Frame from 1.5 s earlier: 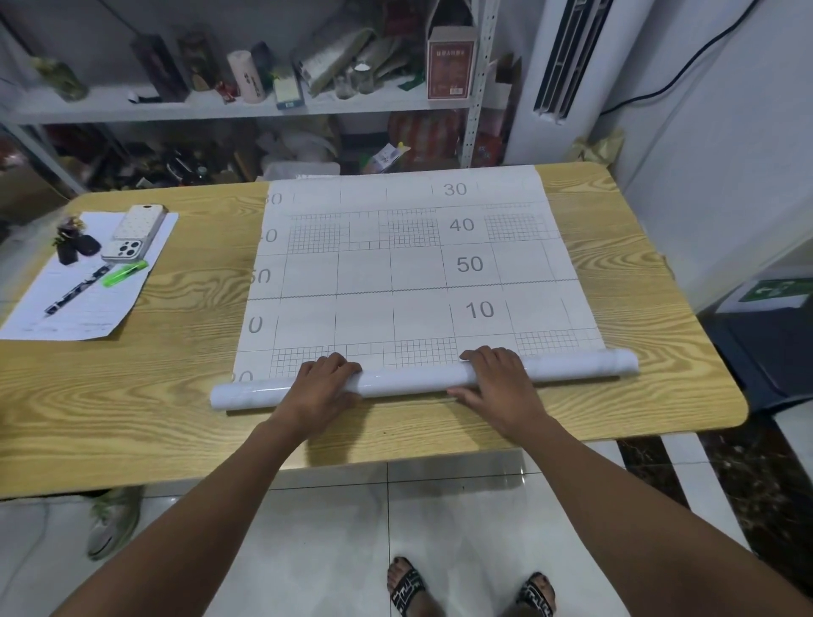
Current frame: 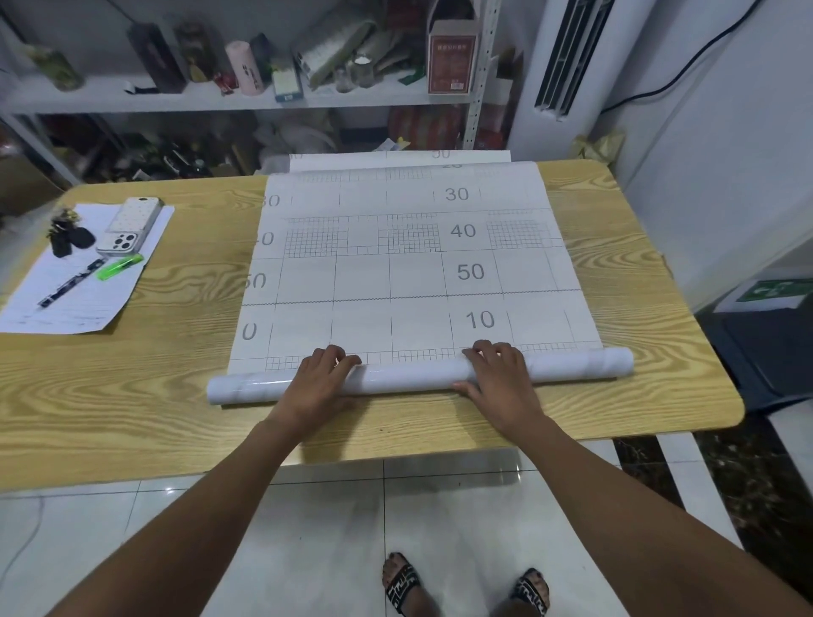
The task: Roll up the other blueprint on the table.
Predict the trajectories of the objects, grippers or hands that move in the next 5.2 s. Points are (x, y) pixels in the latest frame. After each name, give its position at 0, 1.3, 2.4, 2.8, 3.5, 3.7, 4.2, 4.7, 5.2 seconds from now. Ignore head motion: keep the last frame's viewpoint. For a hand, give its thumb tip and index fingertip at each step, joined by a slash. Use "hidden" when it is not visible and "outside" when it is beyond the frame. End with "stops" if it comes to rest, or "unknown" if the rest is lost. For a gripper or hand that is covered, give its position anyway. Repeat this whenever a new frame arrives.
white grid-printed paper roll: (420, 375) (418, 385) (418, 390) (420, 390) (423, 392) (421, 395) (420, 393) stops
left hand: (348, 408)/(355, 366) (354, 384)/(354, 362) (359, 419)/(353, 382) (361, 410)/(356, 378) (359, 400)/(356, 376) (360, 401)/(355, 380) (357, 394)/(352, 378) (362, 391)/(356, 371) (373, 417)/(366, 375)
right hand: (454, 384)/(470, 358) (450, 396)/(465, 365) (452, 379)/(459, 375) (455, 376)/(461, 371) (459, 392)/(471, 376) (457, 397)/(470, 372) (454, 403)/(470, 380) (455, 391)/(467, 375) (457, 381)/(461, 373)

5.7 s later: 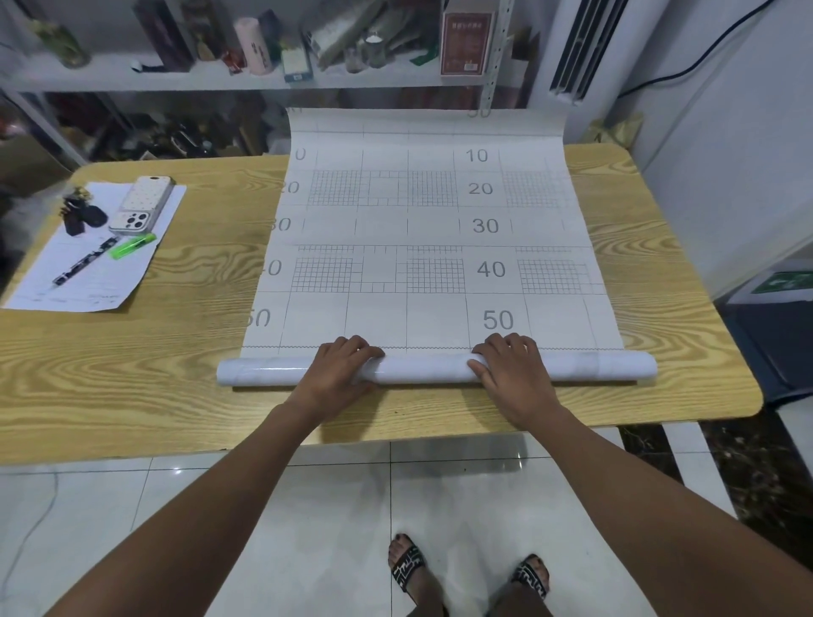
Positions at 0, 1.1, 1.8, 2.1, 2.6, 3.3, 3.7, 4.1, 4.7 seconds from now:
left hand: (373, 382)/(378, 353) (372, 370)/(373, 355) (373, 362)/(371, 348) (369, 362)/(371, 350) (377, 371)/(373, 350) (382, 393)/(373, 357) (379, 388)/(371, 362) (385, 380)/(375, 360) (382, 378)/(370, 362)
right hand: (476, 357)/(482, 358) (465, 366)/(475, 352) (463, 377)/(474, 347) (462, 378)/(475, 353) (462, 370)/(471, 352) (463, 365)/(467, 349) (466, 361)/(470, 352) (462, 362)/(469, 351) (456, 377)/(469, 359)

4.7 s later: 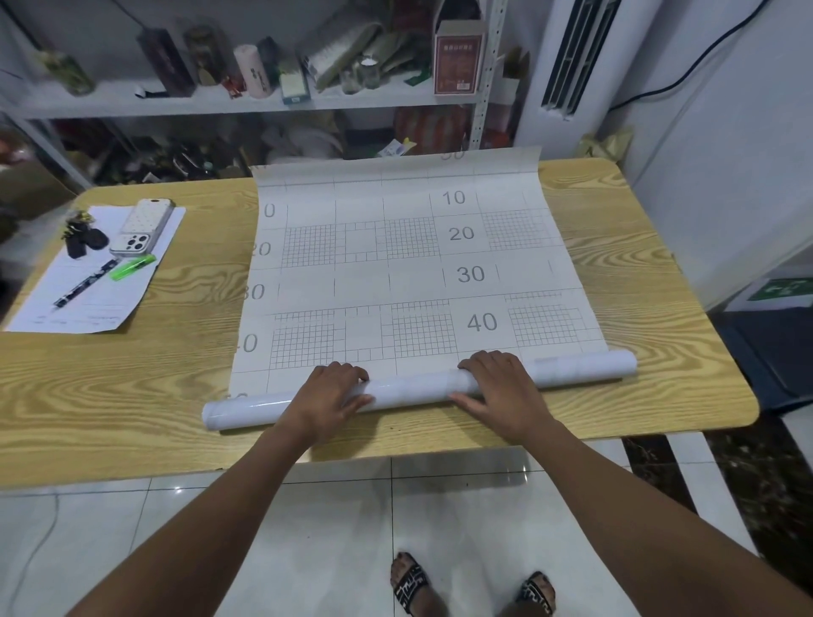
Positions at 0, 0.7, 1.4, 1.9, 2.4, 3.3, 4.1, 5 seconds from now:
left hand: (376, 395)/(365, 378) (371, 392)/(369, 380) (373, 420)/(371, 375) (376, 423)/(371, 381) (365, 419)/(370, 375) (375, 398)/(368, 383) (372, 394)/(366, 366) (376, 410)/(371, 376)
right hand: (450, 392)/(464, 373) (452, 399)/(465, 374) (454, 387)/(462, 368) (455, 381)/(465, 373) (457, 375)/(466, 372) (449, 393)/(463, 365) (454, 392)/(468, 371) (453, 385)/(467, 377)

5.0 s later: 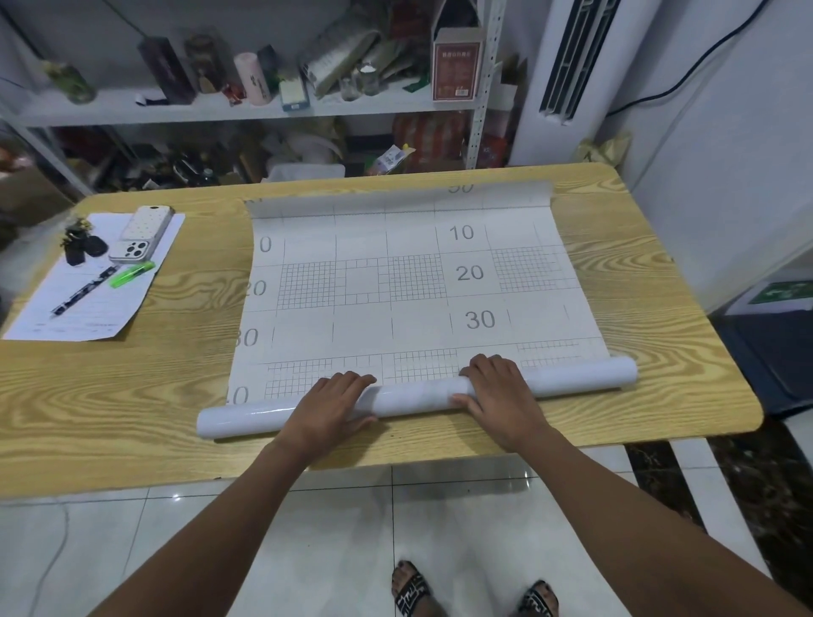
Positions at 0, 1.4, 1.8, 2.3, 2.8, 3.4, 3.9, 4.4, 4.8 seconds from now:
left hand: (376, 417)/(371, 383) (373, 416)/(368, 387) (374, 415)/(368, 379) (373, 401)/(369, 369) (376, 417)/(370, 370) (366, 420)/(374, 381) (366, 422)/(372, 384) (372, 410)/(371, 381) (369, 397)/(370, 370)
right hand: (454, 391)/(468, 383) (453, 389)/(464, 379) (448, 406)/(458, 380) (447, 407)/(458, 381) (446, 399)/(458, 370) (447, 388)/(457, 376) (451, 385)/(459, 378) (452, 385)/(460, 374) (446, 387)/(456, 369)

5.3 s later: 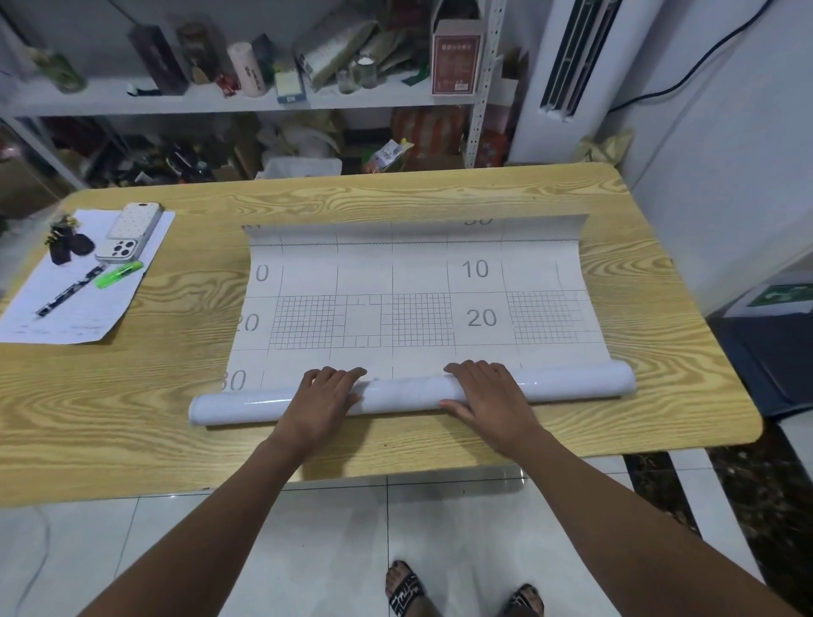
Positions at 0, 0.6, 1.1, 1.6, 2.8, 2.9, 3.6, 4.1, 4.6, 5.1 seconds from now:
left hand: (356, 392)/(359, 375) (364, 404)/(361, 370) (367, 421)/(364, 375) (356, 419)/(364, 381) (361, 407)/(360, 386) (361, 404)/(358, 388) (364, 390)/(365, 362) (375, 427)/(369, 376) (366, 430)/(372, 381) (361, 424)/(367, 383)
right hand: (440, 396)/(450, 374) (443, 397)/(452, 372) (445, 387)/(454, 376) (448, 380)/(453, 379) (441, 401)/(453, 375) (441, 403)/(453, 375) (444, 404)/(456, 378) (446, 390)/(453, 370) (446, 386)/(456, 378) (451, 385)/(456, 376)

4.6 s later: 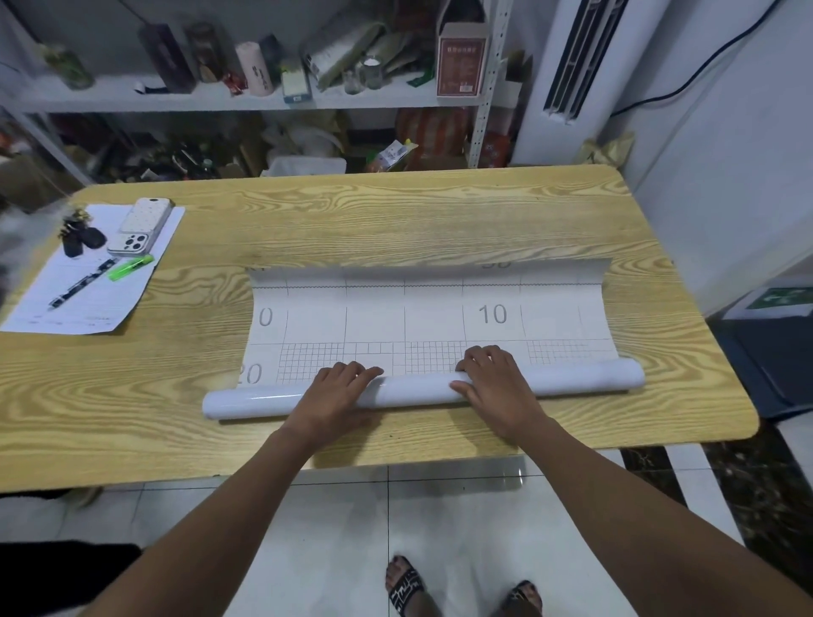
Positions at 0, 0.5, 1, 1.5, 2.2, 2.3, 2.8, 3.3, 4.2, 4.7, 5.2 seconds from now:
left hand: (372, 422)/(378, 374) (367, 416)/(374, 375) (372, 406)/(372, 364) (373, 392)/(365, 368) (356, 389)/(358, 372) (357, 386)/(359, 370) (368, 393)/(365, 373) (351, 411)/(366, 370) (370, 413)/(369, 372) (370, 407)/(363, 369) (366, 406)/(362, 366)
right hand: (451, 379)/(460, 372) (456, 377)/(461, 370) (450, 391)/(462, 371) (445, 395)/(459, 368) (445, 404)/(454, 367) (445, 403)/(456, 369) (448, 390)/(457, 371) (447, 384)/(452, 364) (444, 379)/(451, 364) (448, 383)/(455, 375) (439, 397)/(450, 369)

